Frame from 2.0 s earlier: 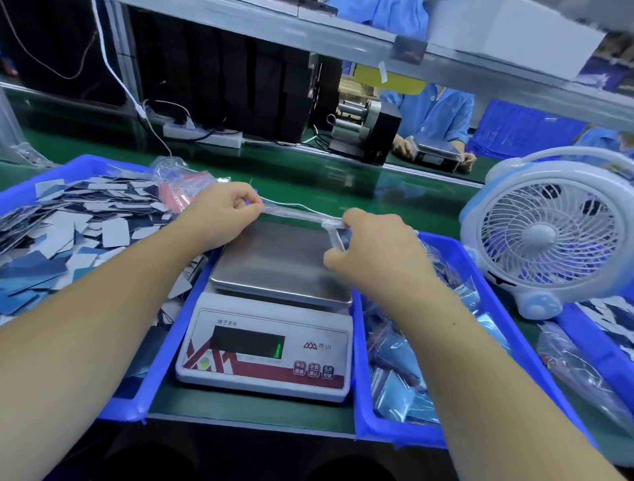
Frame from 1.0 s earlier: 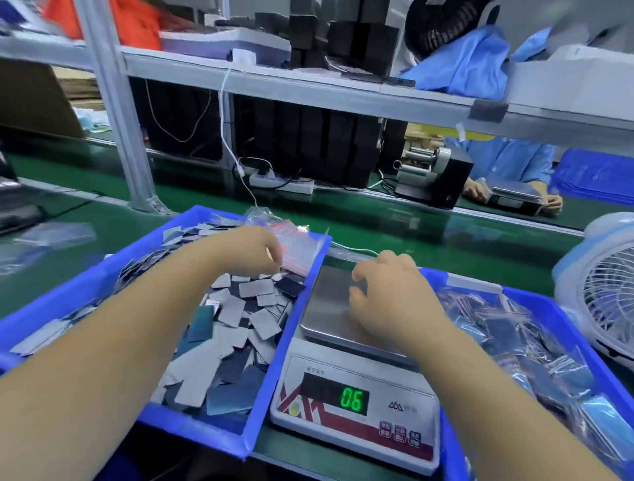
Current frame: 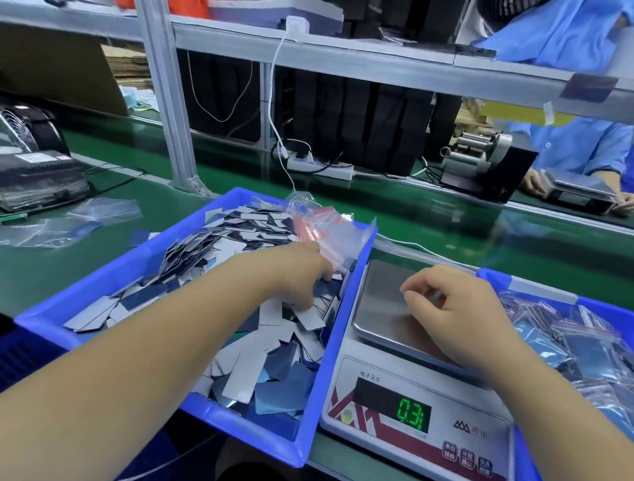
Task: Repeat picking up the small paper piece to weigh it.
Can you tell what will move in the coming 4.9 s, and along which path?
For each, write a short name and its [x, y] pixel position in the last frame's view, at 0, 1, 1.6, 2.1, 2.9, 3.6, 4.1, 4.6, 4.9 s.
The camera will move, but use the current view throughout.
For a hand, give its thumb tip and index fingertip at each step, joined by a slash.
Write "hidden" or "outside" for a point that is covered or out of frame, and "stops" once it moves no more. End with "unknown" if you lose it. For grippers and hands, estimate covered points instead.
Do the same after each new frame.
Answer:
bunch of blue and white paper pieces: hidden [322, 283] [327, 261] [381, 274] [415, 315] stops
left hand: [305, 295]/[329, 277] [307, 290]/[328, 269] [322, 266]/[330, 257] [391, 271]/[392, 249] [407, 244]/[391, 262] [388, 252]/[390, 263] [331, 261]/[335, 264] [330, 333]/[329, 309] [330, 330]/[328, 321]
right hand: [408, 295]/[403, 299] [409, 296]/[403, 303] [413, 291]/[409, 299] [462, 262]/[453, 272] [454, 277]/[443, 286] [451, 277]/[438, 282] [446, 277]/[437, 283] [443, 281]/[434, 288] [440, 282]/[431, 289]

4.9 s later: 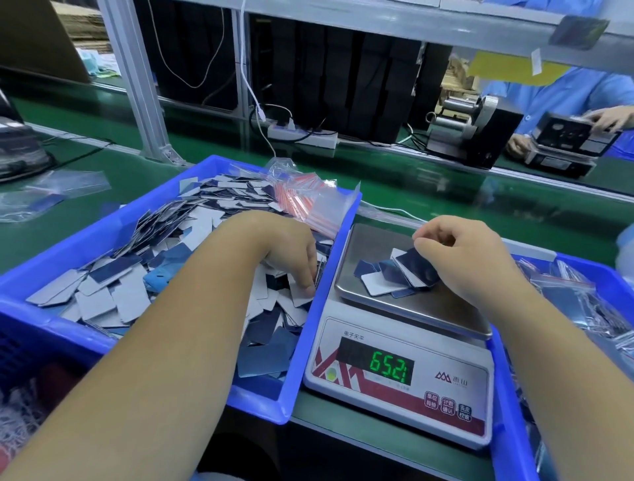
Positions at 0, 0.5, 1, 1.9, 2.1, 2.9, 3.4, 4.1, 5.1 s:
bunch of blue and white paper pieces: [396, 273] [396, 273] [396, 273] [396, 273] [396, 273] [396, 273] [404, 268] [405, 267] [415, 264]
small blue paper piece: hidden hidden [324, 201] [423, 243] hidden hidden hidden hidden hidden
left hand: [314, 294]/[311, 286] [316, 271]/[298, 268] [311, 198]/[302, 201] [395, 218]/[381, 240] [385, 210]/[383, 232] [376, 224]/[378, 239] [406, 294]/[371, 267] [392, 287]/[396, 247] [410, 293]/[404, 249]
right hand: [424, 241]/[415, 248] [420, 242]/[413, 249] [430, 232]/[420, 240] [425, 240]/[413, 237] [410, 252]/[407, 255] [405, 254]/[421, 238] [399, 284]/[415, 254] [395, 287]/[422, 266] [401, 289]/[427, 271]

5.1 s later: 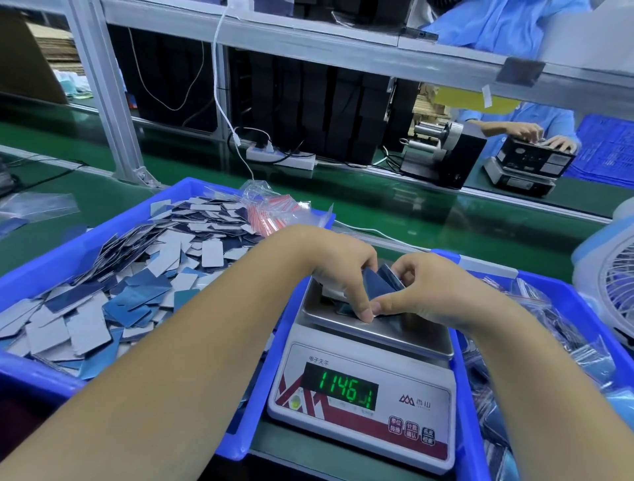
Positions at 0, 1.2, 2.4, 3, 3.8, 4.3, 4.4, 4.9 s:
bunch of blue and white paper pieces: [378, 287] [376, 279] [390, 258] [383, 264] [382, 268] [387, 263] [392, 265] [385, 262]
left hand: [375, 315]/[371, 270] [337, 290]/[371, 263] [366, 250]/[378, 235] [382, 274]/[363, 268] [365, 275]/[372, 260] [380, 266]/[384, 250] [391, 252]/[399, 231] [380, 236]/[396, 240]
right hand: [364, 312]/[392, 292] [369, 300]/[383, 275] [380, 277]/[395, 268] [374, 283]/[381, 261] [374, 286]/[396, 283] [377, 281]/[396, 277] [378, 281]/[396, 275] [373, 274]/[385, 271]

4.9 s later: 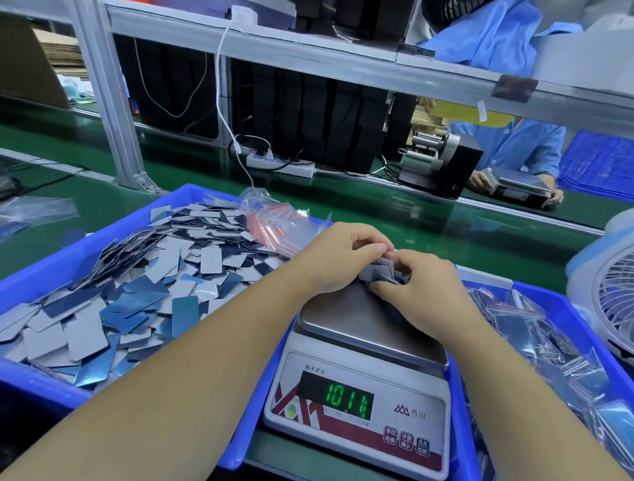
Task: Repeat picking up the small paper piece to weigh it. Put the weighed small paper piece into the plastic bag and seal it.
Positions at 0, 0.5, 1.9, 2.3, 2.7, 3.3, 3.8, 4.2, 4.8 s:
bunch of blue and white paper pieces: [381, 272] [387, 283] [380, 283] [375, 287] [376, 285] [395, 249] [392, 246] [385, 261] [378, 278]
small clear zip bag: hidden hidden hidden hidden [297, 233] [370, 204] [350, 217] [327, 210] [327, 205]
left hand: [377, 245]/[393, 250] [400, 251]/[399, 258] [390, 256]/[418, 237] [295, 219]/[304, 213] [270, 243]/[279, 246] [373, 230]/[364, 232] [375, 259]/[377, 261] [357, 218]/[336, 236] [356, 218]/[337, 236]
right hand: [370, 284]/[382, 281] [364, 287]/[369, 268] [378, 288]/[379, 281] [377, 292]/[374, 290] [376, 292]/[373, 288] [389, 251]/[387, 248] [389, 250]/[383, 243] [381, 267]/[381, 264] [375, 281]/[375, 282]

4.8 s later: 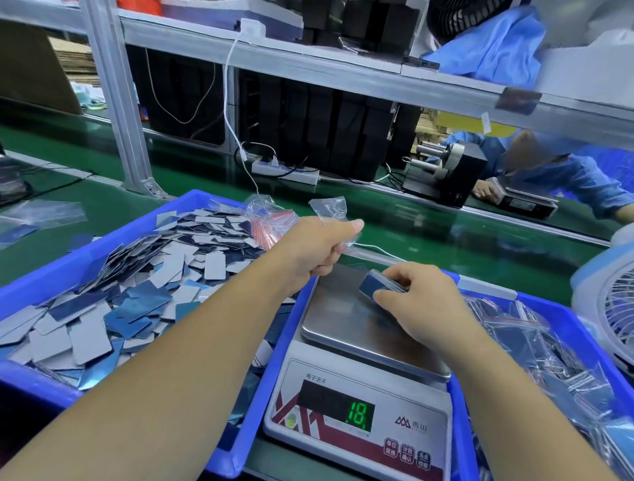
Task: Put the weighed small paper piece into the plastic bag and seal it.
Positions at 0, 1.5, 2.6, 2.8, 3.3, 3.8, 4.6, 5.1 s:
bunch of blue and white paper pieces: [380, 288] [387, 263] [385, 243] [383, 238] [369, 229] [361, 237] [385, 268] [377, 283]
small clear zip bag: [331, 214] [347, 229] [353, 212] [352, 206] [352, 210] [361, 228] [387, 262] [378, 276]
left hand: [360, 227]/[340, 244] [382, 245]/[382, 249] [387, 236]/[390, 243] [387, 232]/[394, 236] [384, 232]/[378, 236] [401, 257]/[397, 255] [394, 266]/[403, 255] [385, 273]/[397, 260]
right hand: [377, 290]/[377, 291] [381, 265]/[389, 251] [382, 260]/[398, 243] [385, 258]/[395, 249] [391, 254]/[395, 247] [397, 251]/[389, 242] [394, 253]/[389, 249] [393, 266]/[387, 259]

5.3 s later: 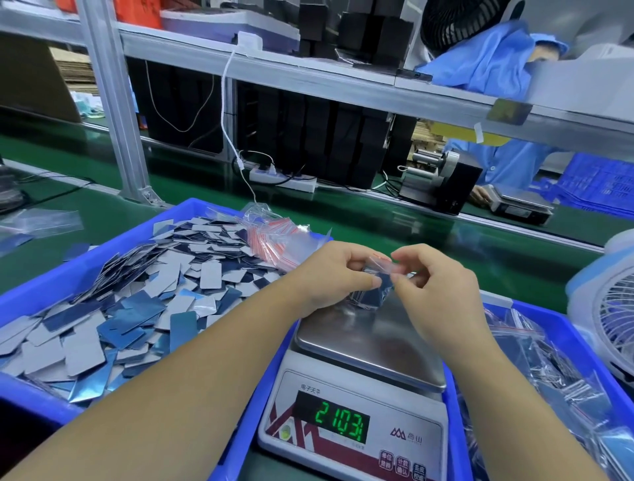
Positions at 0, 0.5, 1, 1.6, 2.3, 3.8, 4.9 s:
bunch of blue and white paper pieces: [371, 291] [368, 291] [371, 292] [373, 295] [376, 300] [388, 323] [398, 323]
small clear zip bag: [372, 282] [370, 284] [374, 283] [374, 287] [377, 294] [387, 322] [395, 321]
left hand: [372, 282]/[386, 264] [374, 272]/[391, 270] [367, 266]/[375, 265] [370, 270]/[365, 265] [382, 274]/[380, 275] [346, 255]/[349, 272] [352, 267]/[353, 280]
right hand: [396, 277]/[389, 262] [391, 279]/[385, 264] [403, 269]/[398, 255] [394, 271]/[408, 263] [386, 274]/[407, 269] [407, 296]/[410, 307] [398, 333]/[416, 324]

